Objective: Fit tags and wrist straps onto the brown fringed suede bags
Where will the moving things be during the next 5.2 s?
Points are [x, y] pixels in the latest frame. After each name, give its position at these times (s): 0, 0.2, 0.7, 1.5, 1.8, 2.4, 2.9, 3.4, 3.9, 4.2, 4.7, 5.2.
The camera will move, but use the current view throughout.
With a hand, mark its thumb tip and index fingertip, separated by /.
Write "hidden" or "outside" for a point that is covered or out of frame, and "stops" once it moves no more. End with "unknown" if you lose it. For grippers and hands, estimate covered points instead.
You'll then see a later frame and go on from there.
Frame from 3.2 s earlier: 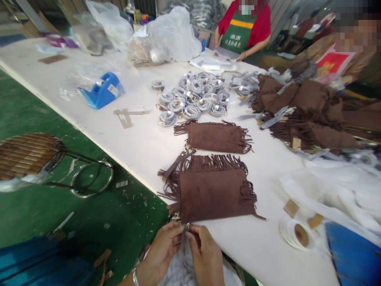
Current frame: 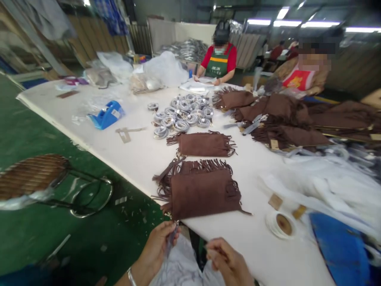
brown fringed suede bag: [202, 193] [201, 192] [198, 191] [199, 192] [198, 191] [196, 191] stops
grey wrapped pull strap: [170, 240] [172, 237] [172, 235] [175, 234] [173, 239] [172, 237] [171, 236] [172, 238] [171, 240] [174, 241] [177, 243] [181, 243]
left hand: [178, 225]/[177, 227] [177, 225]/[176, 227] [174, 225]/[174, 228] [176, 227]/[177, 229] [174, 221]/[175, 228] [173, 224]/[174, 224] [174, 222]/[174, 222] [174, 224]/[172, 225] [177, 226]/[175, 225] [180, 227]/[178, 223] [182, 229]/[185, 227] [184, 234]/[187, 231]

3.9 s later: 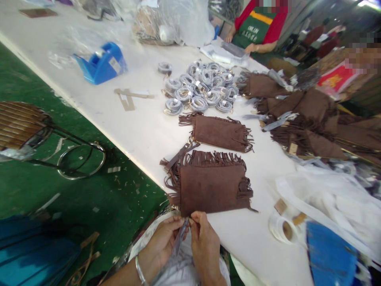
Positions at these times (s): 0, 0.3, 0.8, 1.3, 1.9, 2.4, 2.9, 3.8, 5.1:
brown fringed suede bag: [212, 188] [211, 186] [209, 186] [208, 187] [208, 188] [208, 189] [210, 190] [212, 194] [225, 184]
grey wrapped pull strap: [180, 235] [183, 236] [186, 239] [191, 241] [191, 243] [189, 245] [186, 245] [184, 245] [190, 222]
left hand: [187, 222]/[184, 219] [190, 224]/[187, 217] [194, 226]/[195, 222] [195, 232]/[197, 228] [195, 234]/[196, 229] [195, 234]/[195, 228] [191, 229]/[191, 227] [186, 233]/[185, 234] [177, 219]/[177, 212]
right hand: [195, 222]/[193, 220] [197, 223]/[194, 221] [201, 227]/[198, 224] [199, 226]/[200, 228] [198, 226]/[201, 230] [198, 229]/[194, 235] [194, 232]/[190, 234] [188, 230]/[187, 233] [219, 202]/[211, 189]

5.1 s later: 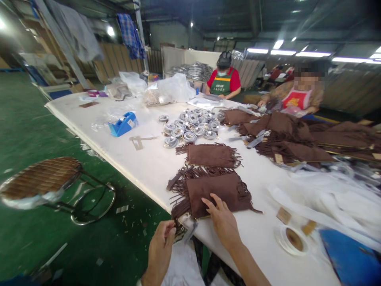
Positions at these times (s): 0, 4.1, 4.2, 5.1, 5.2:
brown fringed suede bag: [214, 193] [222, 185] stops
translucent plastic sleeve: hidden [340, 228] [326, 240] [225, 236] [215, 238]
right hand: [213, 211]/[204, 199] [369, 247]/[362, 248] [366, 250]/[357, 249] [251, 227]/[256, 240] [239, 227]/[244, 240]

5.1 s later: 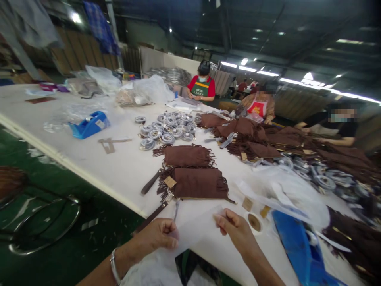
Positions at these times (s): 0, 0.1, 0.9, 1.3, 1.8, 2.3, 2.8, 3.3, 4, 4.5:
brown fringed suede bag: [196, 183] [196, 183] [196, 183] [196, 183] [196, 183] [196, 183] [196, 183] [196, 183] [190, 191] [191, 193]
brown wrist strap: [154, 215] [154, 215] [154, 215] [154, 215] [152, 218] [150, 219] [152, 221] [157, 218] [144, 240] [143, 242]
translucent plastic sleeve: [195, 229] [186, 233] [126, 255] [118, 272] [104, 276] [99, 276] [103, 279] [117, 268] [117, 271] [126, 262]
left hand: [179, 246]/[175, 240] [171, 244]/[165, 246] [110, 267]/[102, 282] [104, 284]/outside [121, 257]/[116, 266] [116, 257]/[115, 270] [118, 253]/[121, 266] [128, 244]/[135, 249] [121, 259]/[117, 274] [131, 255]/[129, 264]
right hand: [217, 216]/[221, 227] [208, 218]/[212, 229] [152, 227]/[159, 237] [140, 244]/[146, 253] [138, 233]/[140, 236] [139, 221]/[142, 228] [139, 224]/[142, 232] [143, 224]/[142, 232] [133, 247]/[134, 257] [169, 226]/[166, 215]

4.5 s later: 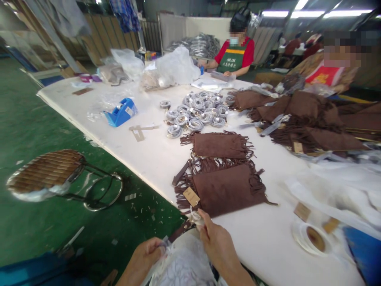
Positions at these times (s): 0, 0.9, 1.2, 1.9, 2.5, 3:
brown wrist strap: [177, 234] [187, 234] [186, 235] [189, 235] [195, 230] [196, 232]
translucent plastic sleeve: [164, 253] [188, 235] [186, 238] [187, 237] [194, 232] [196, 235]
left hand: [167, 247]/[166, 252] [196, 223]/[194, 232] [197, 220]/[194, 229] [198, 221]/[194, 229] [207, 216]/[202, 228] [205, 219]/[204, 227]
right hand: [204, 226]/[200, 211] [204, 216]/[202, 217] [204, 212]/[202, 219] [207, 214]/[202, 215] stops

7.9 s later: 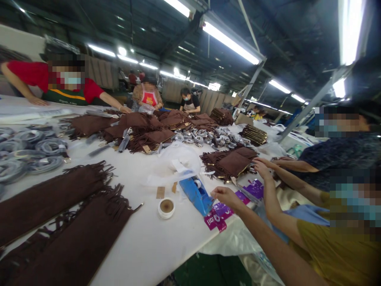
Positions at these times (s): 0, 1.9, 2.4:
brown fringed suede bag: [83, 242] [48, 276] [45, 278]
right hand: [212, 195]/[214, 198] outside outside

